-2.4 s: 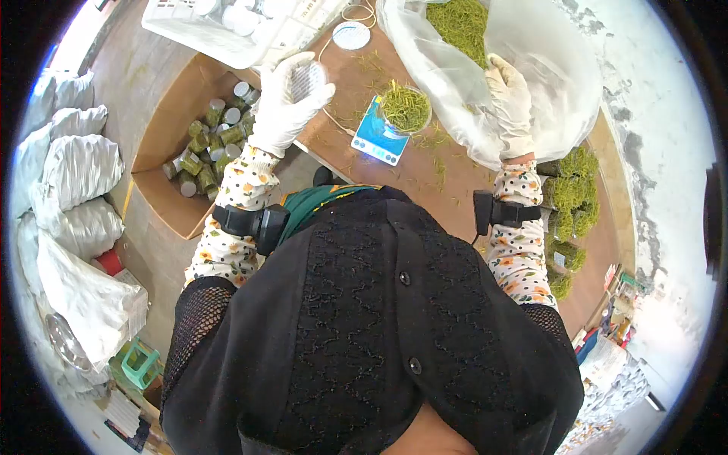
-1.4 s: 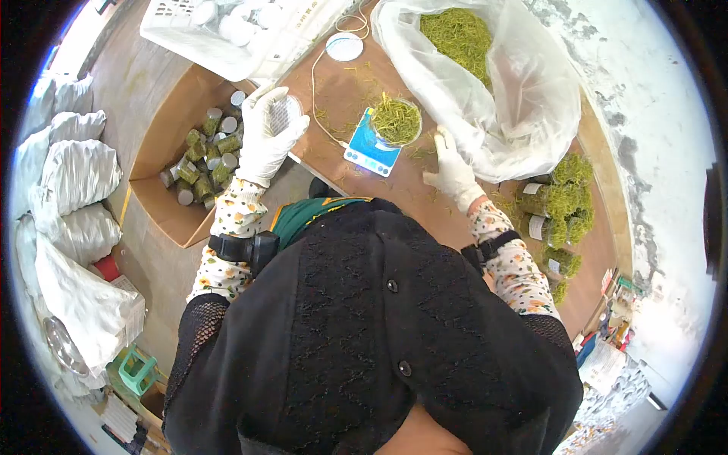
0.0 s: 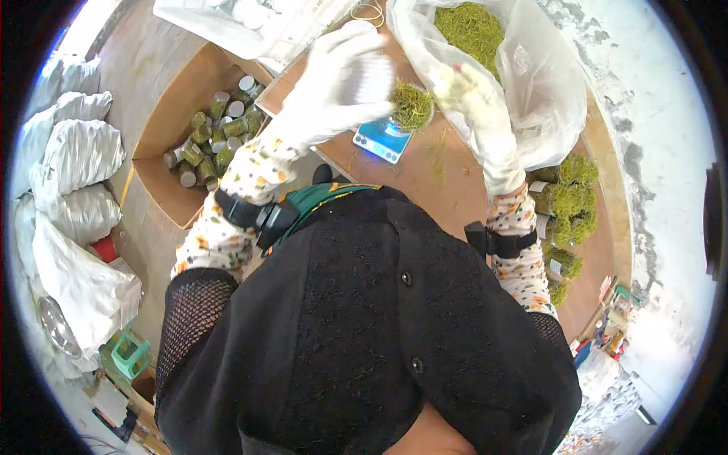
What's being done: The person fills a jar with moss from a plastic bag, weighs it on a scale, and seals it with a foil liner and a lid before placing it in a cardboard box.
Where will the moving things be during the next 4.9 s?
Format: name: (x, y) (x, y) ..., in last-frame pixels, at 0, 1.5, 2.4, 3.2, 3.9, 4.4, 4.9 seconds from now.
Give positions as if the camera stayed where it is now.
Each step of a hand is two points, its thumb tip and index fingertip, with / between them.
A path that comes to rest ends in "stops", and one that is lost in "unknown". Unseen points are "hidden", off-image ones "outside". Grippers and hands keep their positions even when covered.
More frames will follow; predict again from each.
clear jar of green moss: (409, 108) (409, 108) (418, 101) (411, 104) (405, 107) (391, 113) (435, 94)
round silver lid with white liner: (367, 82) hidden (448, 96) (453, 104) (417, 106) (392, 108) (481, 90)
left hand: (385, 107)/(383, 42) (391, 119)/(388, 61) (425, 120)/(429, 84) (432, 119)/(428, 103) (399, 142)/(393, 76) (399, 136)/(402, 96) (413, 49)/(452, 73)
right hand: (468, 86)/(452, 70) (484, 96)/(471, 83) (454, 80)/(445, 63) (456, 89)/(453, 70) (404, 81)/(414, 62) (391, 125)/(382, 91) (465, 90)/(465, 50)

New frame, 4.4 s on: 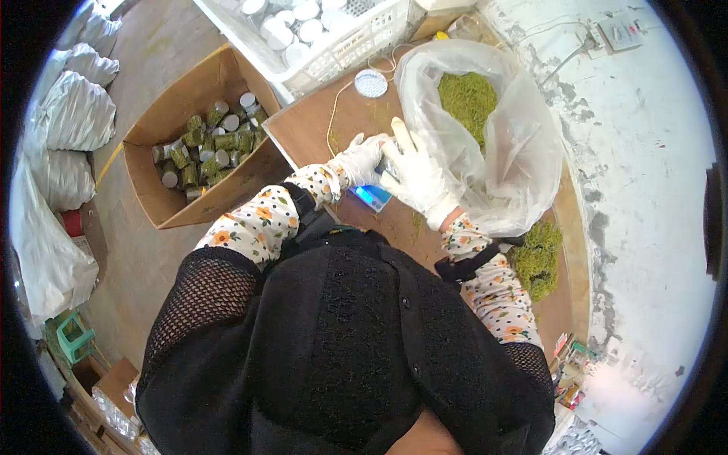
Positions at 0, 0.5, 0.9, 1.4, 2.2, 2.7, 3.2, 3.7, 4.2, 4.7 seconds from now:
clear jar of green moss: (388, 166) (437, 160) (475, 166) (477, 132) (456, 132) (245, 97) hidden hidden hidden hidden
round silver lid with white liner: (391, 163) (476, 164) (521, 174) (520, 153) hidden hidden hidden hidden hidden hidden
clear jar of green moss: hidden hidden hidden hidden hidden hidden hidden (492, 342) (484, 336) (500, 327)
left hand: (389, 187)/(399, 152) (427, 117)/(452, 143) (464, 106)/(489, 143) (464, 114)/(459, 84) (447, 163)/(477, 85) (254, 117)/(256, 63) (365, 89)/(378, 73) (371, 93)/(393, 75) (378, 89)/(391, 66) (405, 76)/(407, 74)
right hand: (387, 177)/(386, 146) (462, 162)/(471, 129) (515, 169)/(524, 143) (530, 140)/(520, 115) (494, 125)/(482, 111) (467, 178)/(458, 161) (527, 293)/(526, 283) (486, 352)/(498, 359) (483, 339)/(491, 344) (502, 329)/(513, 329)

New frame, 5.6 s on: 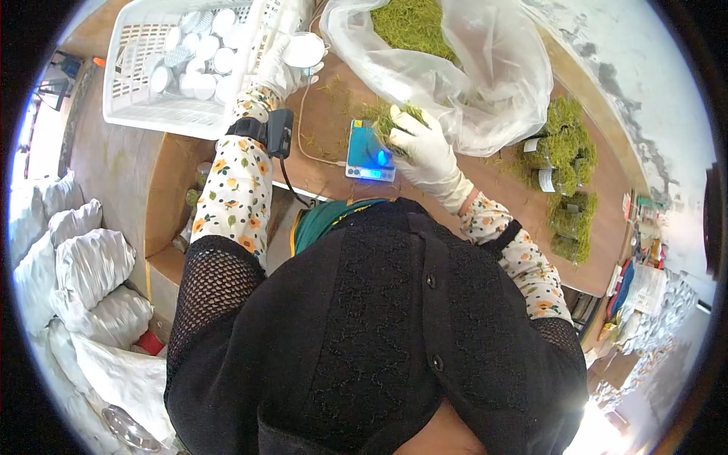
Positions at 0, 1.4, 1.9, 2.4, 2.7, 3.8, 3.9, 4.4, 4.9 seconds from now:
round silver lid with white liner: (304, 51) (273, 135) (268, 147) (281, 144) (280, 145) (282, 132) (284, 132) (402, 93) (382, 67)
clear jar of green moss: (398, 129) (380, 130) stops
pinch of green moss: hidden hidden (455, 55) (452, 58) (395, 104) hidden hidden hidden hidden
left hand: (284, 34)/(313, 39) (253, 122)/(268, 111) (248, 134)/(263, 122) (260, 131)/(275, 115) (260, 132)/(274, 114) (256, 118)/(275, 99) (260, 116)/(278, 96) (386, 80)/(395, 47) (356, 59)/(355, 33)
right hand: (393, 150)/(389, 135) (436, 53)/(441, 49) (456, 47)/(456, 47) (460, 62)/(456, 57) (407, 110)/(400, 98) (420, 105)/(404, 93) (416, 101)/(405, 90) (448, 57)/(384, 58) (462, 74)/(432, 63)

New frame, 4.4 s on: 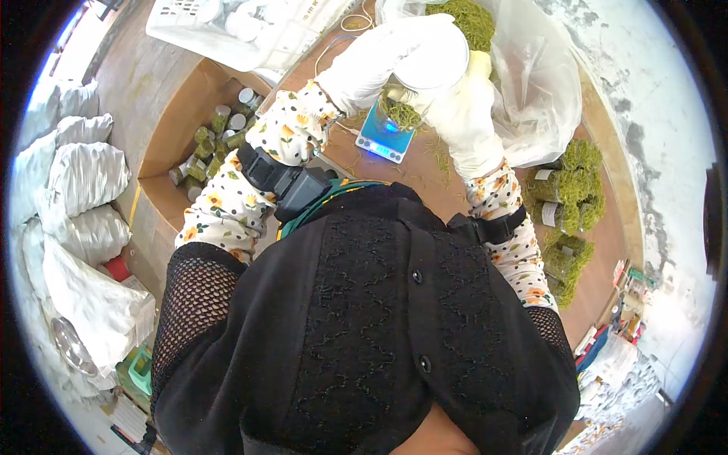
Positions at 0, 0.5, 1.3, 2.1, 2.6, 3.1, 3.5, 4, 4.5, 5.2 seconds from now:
round silver lid with white liner: (432, 56) (420, 34) (276, 101) (287, 96) (294, 93) (406, 46) (477, 55) (383, 33) (262, 104) (299, 88)
pinch of green moss: hidden hidden hidden (493, 66) (420, 88) hidden hidden hidden hidden hidden
left hand: (421, 42)/(438, 22) (399, 20)/(405, 3) (259, 92)/(272, 83) unknown
right hand: (484, 46)/(425, 29) (494, 66)/(469, 51) (479, 77)/(487, 77) (498, 65)/(495, 59) (434, 86)/(434, 75) (503, 62)/(505, 53) (514, 66)/(470, 22) (492, 55)/(495, 52) (457, 56)/(467, 47) (500, 60)/(497, 54)

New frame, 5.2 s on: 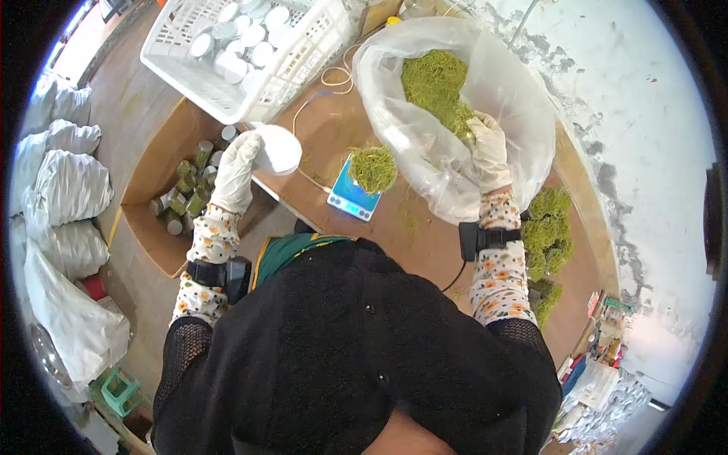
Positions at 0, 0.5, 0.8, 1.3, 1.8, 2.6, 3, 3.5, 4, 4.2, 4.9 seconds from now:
round silver lid with white liner: (275, 150) (277, 155) (279, 157) (294, 155) (397, 158) (414, 183) (412, 170) (444, 189) stops
pinch of green moss: (463, 121) (373, 159) hidden hidden hidden hidden hidden hidden hidden hidden hidden
left hand: (252, 140)/(262, 134) (252, 145)/(261, 139) (256, 148)/(264, 141) (269, 142)/(281, 137) (387, 131)/(410, 113) (344, 195)/(338, 141) (349, 200)/(352, 129) (323, 177)/(351, 127) (341, 150)/(348, 143) (339, 140)/(340, 135) (379, 165)/(385, 152)
right hand: (470, 120)/(468, 114) (386, 168)/(385, 166) (373, 170)/(373, 168) (389, 160)/(390, 155) (432, 132)/(385, 114) (408, 186)/(411, 166) (415, 172)/(413, 155) (460, 175)/(441, 166) (463, 181)/(445, 172) stops

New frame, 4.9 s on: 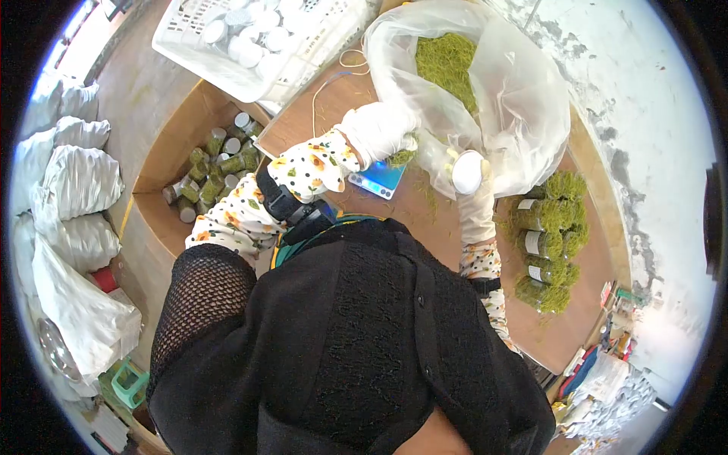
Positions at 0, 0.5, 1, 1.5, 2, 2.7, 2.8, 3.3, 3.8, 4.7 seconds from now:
round silver lid with white liner: (468, 172) (457, 170) (431, 155) hidden hidden (382, 147) (380, 150) (383, 148) (386, 149) hidden
clear jar of green moss: (399, 150) (399, 150) (399, 150) (400, 144) (393, 145) (389, 153) (388, 156) (391, 154) (391, 155) (260, 140)
left hand: (404, 140)/(410, 128) (354, 112)/(351, 73) (365, 180)/(370, 118) (404, 173)/(408, 113) (402, 173)/(391, 99) (399, 172)/(385, 102) (405, 167)/(395, 102) (389, 176)/(387, 112) (390, 170)/(390, 114) (271, 147)/(273, 107)
right hand: (486, 159)/(465, 149) (469, 155)/(452, 148) (442, 146)/(430, 136) (416, 121)/(416, 112) (392, 136)/(410, 108) (381, 167)/(373, 137) (382, 172)/(371, 148) (389, 161)/(374, 134) (389, 151)/(382, 122) (460, 151)/(455, 125)

